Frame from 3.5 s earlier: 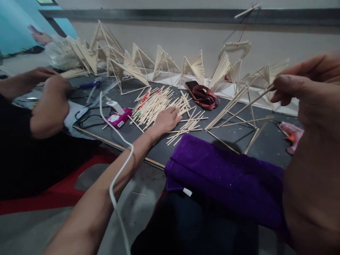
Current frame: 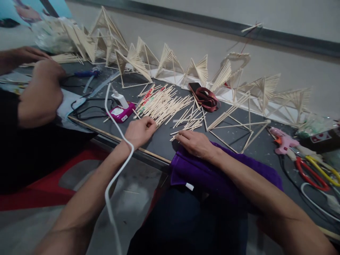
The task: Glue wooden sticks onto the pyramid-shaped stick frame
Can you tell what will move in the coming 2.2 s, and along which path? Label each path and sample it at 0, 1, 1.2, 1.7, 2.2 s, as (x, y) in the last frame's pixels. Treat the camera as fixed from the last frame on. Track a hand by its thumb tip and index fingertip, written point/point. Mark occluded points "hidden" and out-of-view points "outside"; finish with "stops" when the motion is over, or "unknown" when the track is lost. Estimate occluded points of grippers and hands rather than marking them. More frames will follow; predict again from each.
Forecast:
thin wooden stick: (180, 135) (233, 115) (227, 117) (225, 120) (223, 121)
left hand: (157, 127)/(156, 129) (179, 109)/(180, 110) (176, 110)/(173, 114) (169, 107)/(172, 106) unknown
right hand: (182, 142)/(177, 140) (250, 104)/(253, 104) (246, 104)/(248, 104) (242, 106)/(245, 107) (238, 107)/(241, 108)

